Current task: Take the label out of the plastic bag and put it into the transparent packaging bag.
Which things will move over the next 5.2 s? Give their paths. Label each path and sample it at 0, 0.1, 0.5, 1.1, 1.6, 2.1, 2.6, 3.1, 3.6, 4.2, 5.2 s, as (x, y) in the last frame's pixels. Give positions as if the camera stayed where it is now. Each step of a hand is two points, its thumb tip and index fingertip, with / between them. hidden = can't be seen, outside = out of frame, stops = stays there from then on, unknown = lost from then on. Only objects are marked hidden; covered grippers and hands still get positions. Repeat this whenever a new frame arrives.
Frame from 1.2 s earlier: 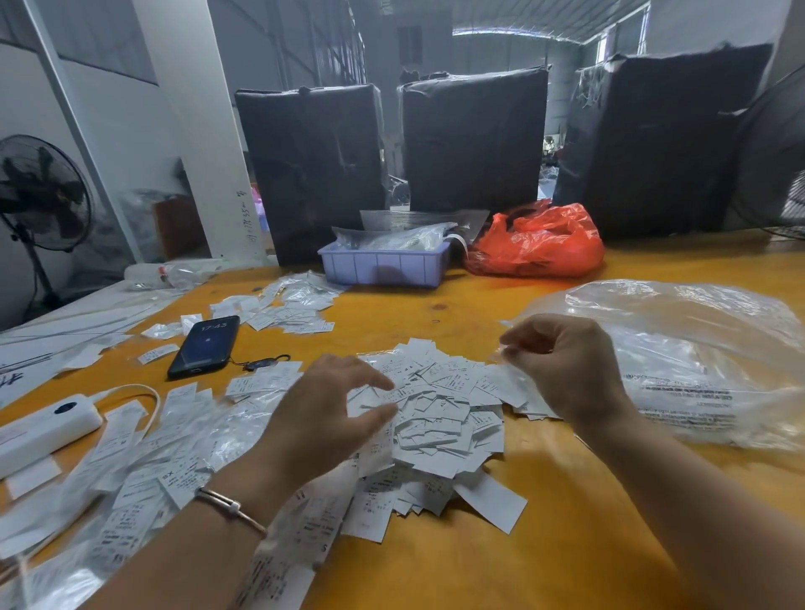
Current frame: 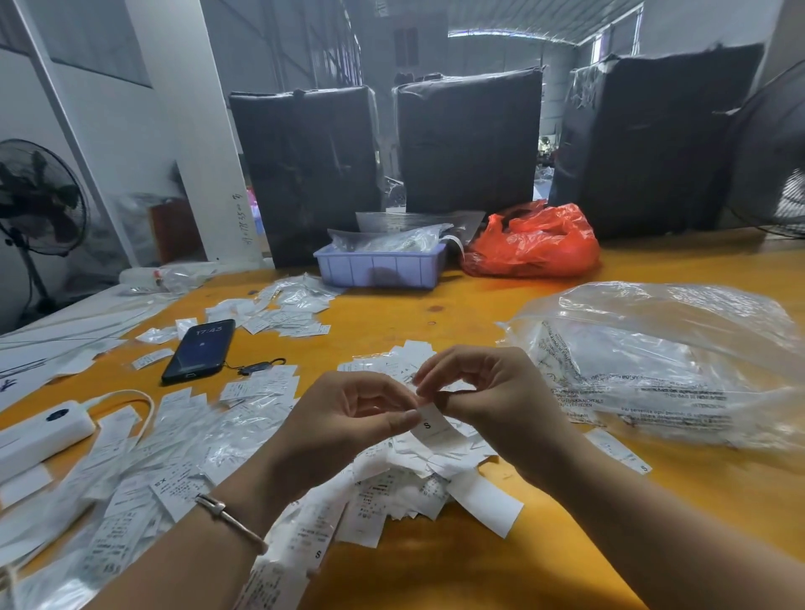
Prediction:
white size S label: (434, 430) (435, 434) (431, 423) (457, 433) (464, 434) (473, 434) (469, 443) (467, 384) (458, 352) (466, 351) (453, 352)
small transparent packaging bag: hidden hidden hidden (409, 367) (407, 415) (416, 420) (409, 430) (404, 437) (400, 427) stops
left hand: (420, 419)/(422, 414) (416, 416)/(419, 412) (414, 403)/(417, 403) (400, 389)/(391, 339) (400, 389)/(399, 391) (419, 406)/(417, 406) (427, 422)/(416, 413) (411, 415)/(401, 419) (413, 409)/(404, 406) stops
right hand: (431, 401)/(421, 393) (429, 395)/(414, 393) (415, 400)/(420, 400) (448, 407)/(407, 402) (413, 405)/(413, 408) (417, 390)/(423, 412) (416, 408)/(420, 424) (464, 381)/(437, 336) (453, 359)/(470, 283) (453, 349)/(456, 342) (433, 360)/(434, 365)

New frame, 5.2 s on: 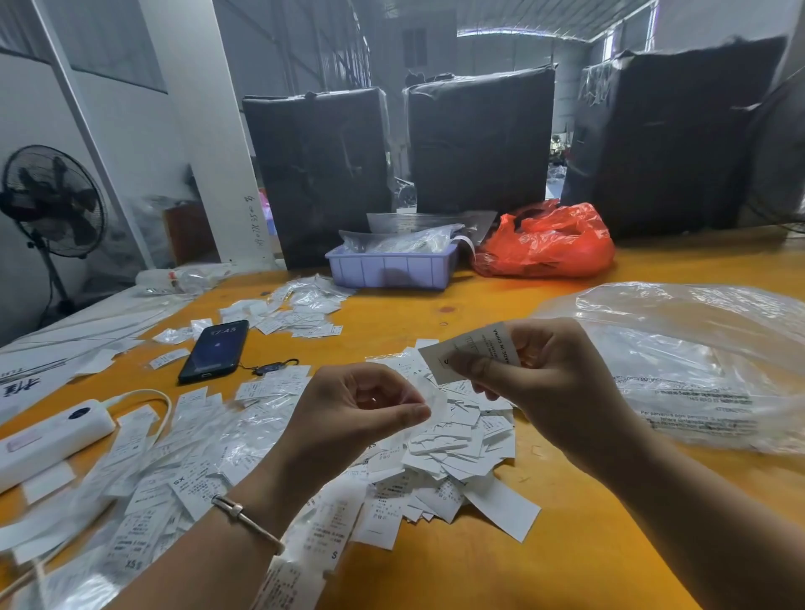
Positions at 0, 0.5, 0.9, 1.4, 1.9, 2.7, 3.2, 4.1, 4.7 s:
white size S label: (470, 353) (469, 353) (464, 370) (451, 390) (425, 417) (414, 437) (445, 388) (419, 396) hidden
small transparent packaging bag: (413, 430) (412, 431) (414, 432) (412, 436) (415, 430) (413, 437) (440, 390) (416, 394) (299, 444)
left hand: (430, 412)/(422, 405) (430, 414)/(425, 407) (433, 416)/(427, 406) (435, 418)/(432, 417) (436, 419)/(435, 416) (432, 404)/(432, 406) (430, 416)/(426, 419) (392, 411)/(388, 426) (281, 416)/(264, 422)
right hand: (450, 361)/(450, 366) (453, 360)/(449, 366) (446, 373)/(445, 380) (443, 389)/(448, 387) (439, 402)/(441, 394) (430, 428)/(426, 380) (446, 384)/(451, 355) (457, 397)/(453, 382) (467, 396)/(459, 395)

